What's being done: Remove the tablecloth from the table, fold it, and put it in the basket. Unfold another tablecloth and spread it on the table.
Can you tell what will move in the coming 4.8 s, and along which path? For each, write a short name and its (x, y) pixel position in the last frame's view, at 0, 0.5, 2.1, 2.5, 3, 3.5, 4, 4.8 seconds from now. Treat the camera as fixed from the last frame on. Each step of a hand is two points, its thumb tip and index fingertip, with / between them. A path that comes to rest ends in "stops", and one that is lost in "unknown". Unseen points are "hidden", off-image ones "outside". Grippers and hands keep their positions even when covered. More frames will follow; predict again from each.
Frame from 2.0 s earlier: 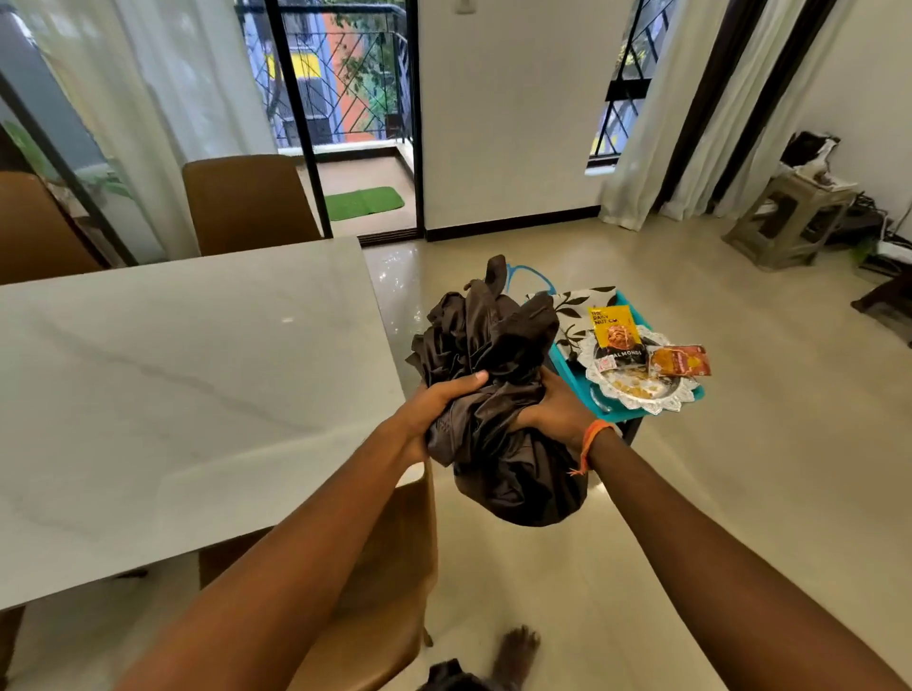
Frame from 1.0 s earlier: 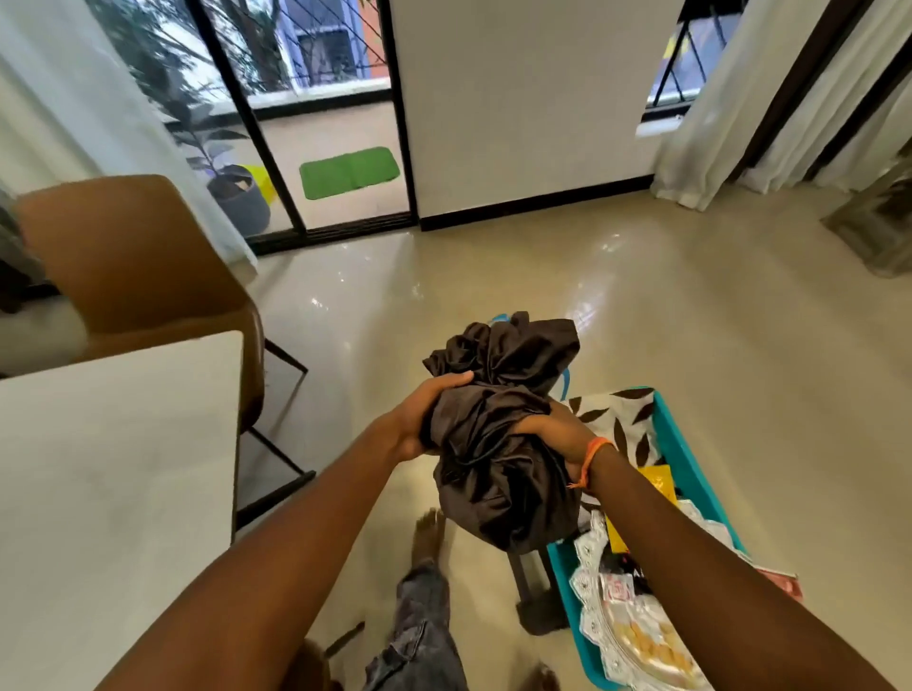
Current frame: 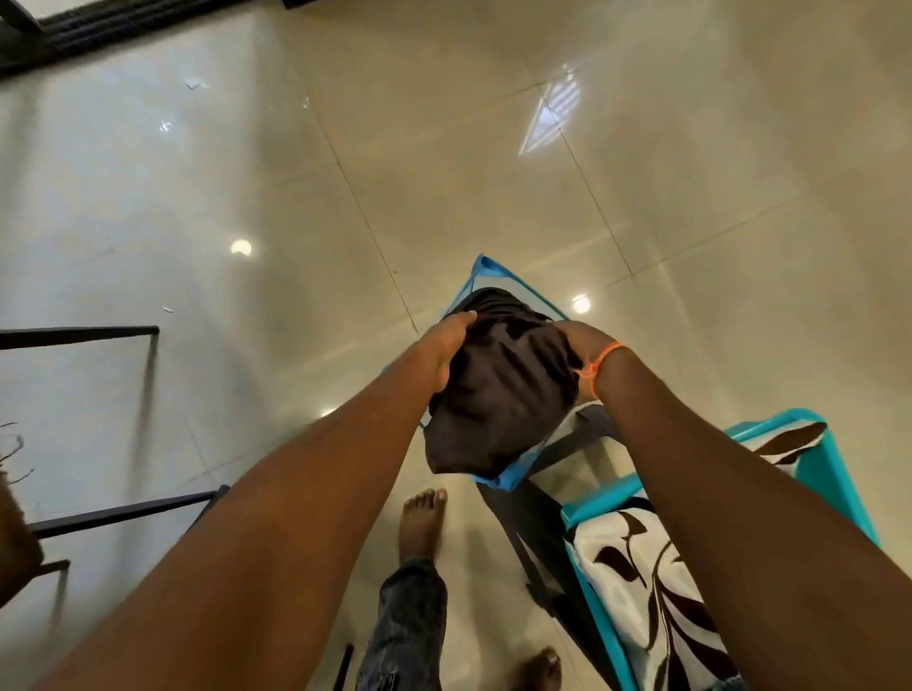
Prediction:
dark brown tablecloth: (499, 385) (462, 340) (462, 340) (462, 340) (462, 340) (462, 340) hidden hidden
left hand: (483, 313)/(485, 339) (566, 382)/(555, 381) outside unknown
right hand: (542, 327)/(531, 341) (622, 352)/(616, 358) unknown

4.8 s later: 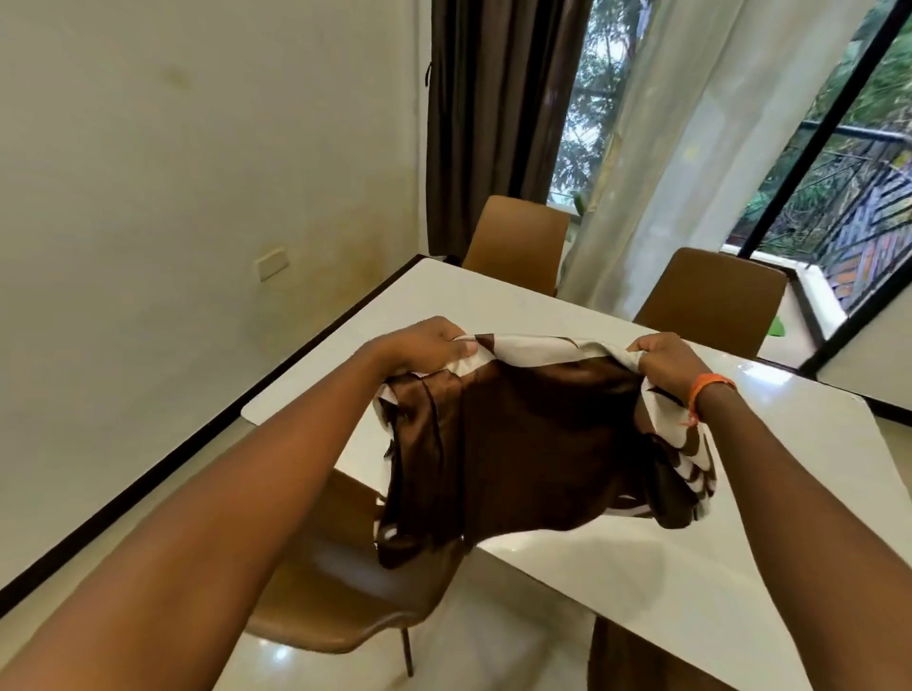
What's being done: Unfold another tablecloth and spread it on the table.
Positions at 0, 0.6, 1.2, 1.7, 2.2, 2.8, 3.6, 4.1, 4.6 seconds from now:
brown and white leaf-print tablecloth: (539, 442) (543, 438) (549, 435) (542, 427) (550, 425) (553, 426) (554, 427) (548, 398) (524, 330)
left hand: (475, 344)/(466, 366) (466, 406)/(472, 392) (440, 429)/(434, 435) (442, 431)/(436, 437) (480, 452)/(482, 450) (453, 414)/(451, 414) (460, 424)/(465, 394) (487, 377)/(477, 383) (463, 218)/(470, 221)
right hand: (640, 363)/(625, 371) (551, 413)/(558, 409) (508, 459)/(508, 458) (591, 362)/(598, 362) (469, 438)/(487, 419) (545, 382)/(544, 403) (521, 435)/(507, 415) (578, 277)/(557, 269) (668, 239)/(643, 227)

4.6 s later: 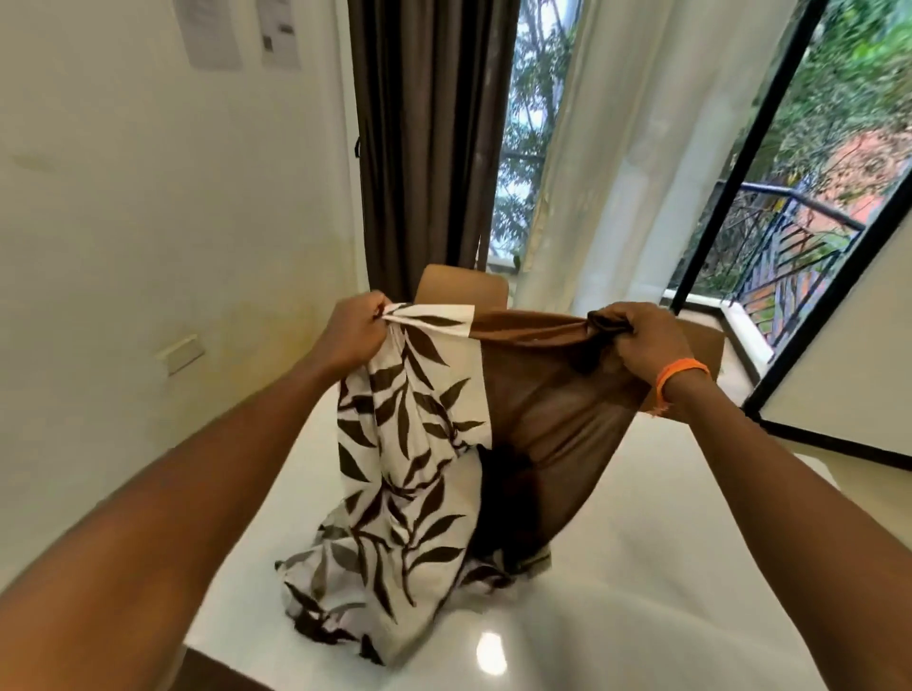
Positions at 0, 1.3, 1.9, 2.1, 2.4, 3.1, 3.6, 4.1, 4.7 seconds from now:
brown and white leaf-print tablecloth: (463, 463) (437, 436) (454, 474) (456, 480) (446, 414) (455, 406) (449, 404) (437, 355) (595, 404)
left hand: (377, 323)/(386, 326) (451, 287)/(455, 288) (459, 473)/(464, 429) (427, 438)/(430, 431) (342, 248)/(361, 243) (313, 292)/(312, 293) (270, 218)/(275, 221) (240, 52)/(254, 38) outside
right hand: (623, 342)/(592, 326) (576, 322)/(578, 293) (581, 276)/(553, 253) (612, 289)/(586, 264) (627, 296)/(618, 285) (699, 232)/(696, 229) (694, 263)/(695, 272) (786, 201)/(768, 204) outside

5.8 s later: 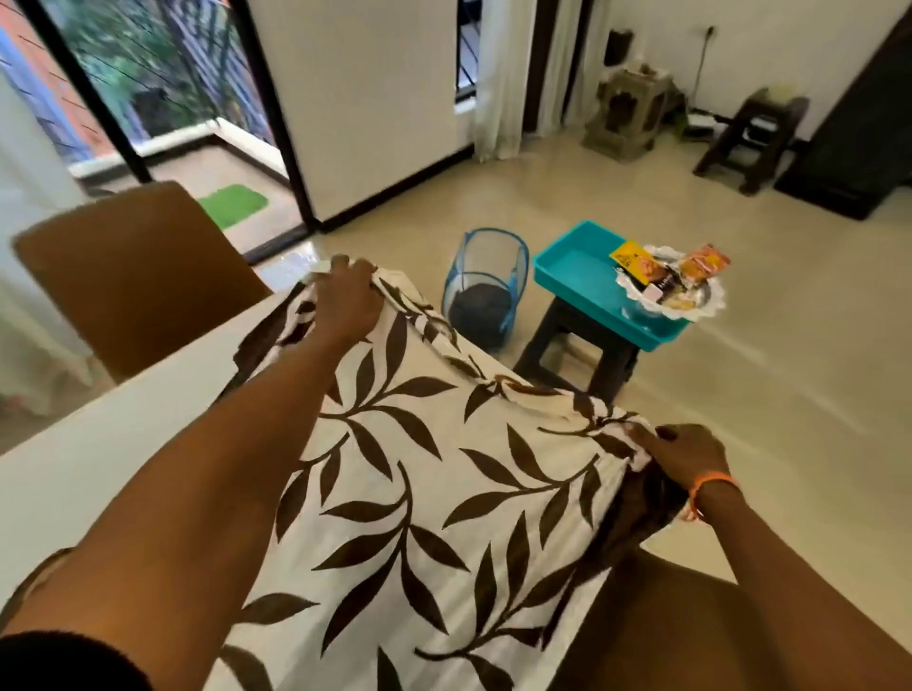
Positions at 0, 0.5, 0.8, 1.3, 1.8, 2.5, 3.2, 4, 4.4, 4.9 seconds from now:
brown and white leaf-print tablecloth: (420, 513) (382, 494) (360, 503) (382, 533) (366, 559) (394, 559) (290, 597) (263, 616) (292, 589) (248, 628)
left hand: (366, 283)/(362, 268) (471, 415)/(465, 386) (543, 577)/(527, 545) (585, 567)/(566, 561) (469, 629)/(471, 588) outside outside outside outside outside
right hand: (629, 419)/(651, 457) (590, 465)/(644, 465) (621, 487)/(621, 506) (694, 479)/(673, 479) (544, 560)/(554, 517) (269, 635)/(264, 592) (180, 593)/(182, 580) outside (185, 514)/(152, 506) outside

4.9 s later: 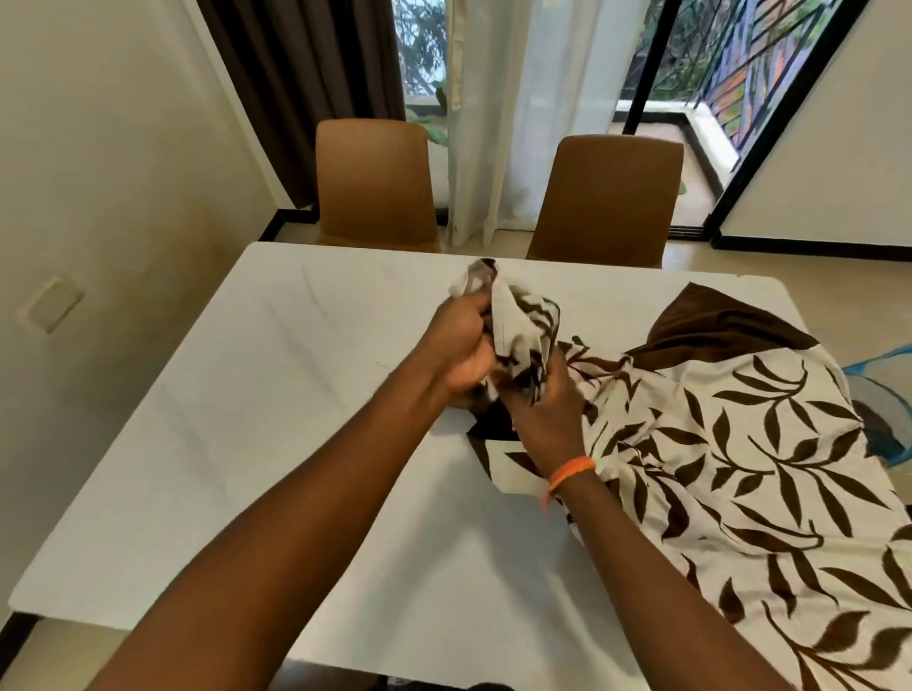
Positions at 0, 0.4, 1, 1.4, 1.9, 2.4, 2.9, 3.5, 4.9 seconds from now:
brown and white leaf-print tablecloth: (691, 463) (696, 478) (614, 519) (457, 573) outside (358, 555) (320, 507) (265, 492) (207, 444)
left hand: (503, 285)/(525, 294) (532, 444)/(524, 453) (315, 455)/(340, 460) (116, 610)/(147, 595) outside (74, 604)/(81, 598) (215, 494)/(230, 523) (170, 386)/(177, 390) (171, 354)/(184, 350)
right hand: (513, 368)/(521, 350) (600, 306)/(547, 315) (343, 474)/(370, 456) (167, 635)/(155, 586) outside (181, 580)/(227, 576) (149, 531)/(133, 544) (71, 538)/(106, 553) (112, 469)/(126, 478)

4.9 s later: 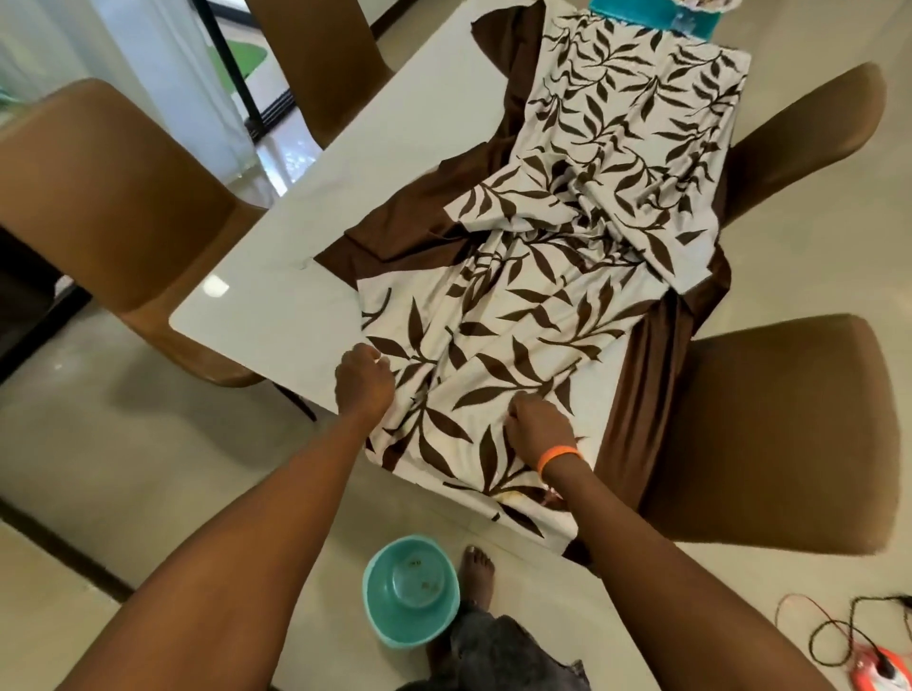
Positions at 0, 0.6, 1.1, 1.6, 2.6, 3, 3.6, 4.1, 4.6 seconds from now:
brown and white leaf-print tablecloth: (563, 249) (545, 222) (448, 220) (393, 211) (390, 197) (393, 220) (430, 240) (499, 259) (503, 256)
left hand: (384, 360)/(373, 359) (361, 306)/(362, 307) (211, 373)/(210, 370) (191, 287)/(192, 287) (226, 328)/(215, 278) (229, 359)/(229, 291) (366, 400)/(360, 382) (513, 491)/(524, 427) (551, 468)/(539, 425)
right hand: (509, 417)/(515, 414) (452, 333)/(455, 330) (281, 347)/(308, 317) (257, 306)/(277, 295) (260, 315)/(316, 292) (287, 336)/(335, 306) (532, 486)/(545, 515) (578, 507)/(616, 478) (604, 487)/(637, 467)

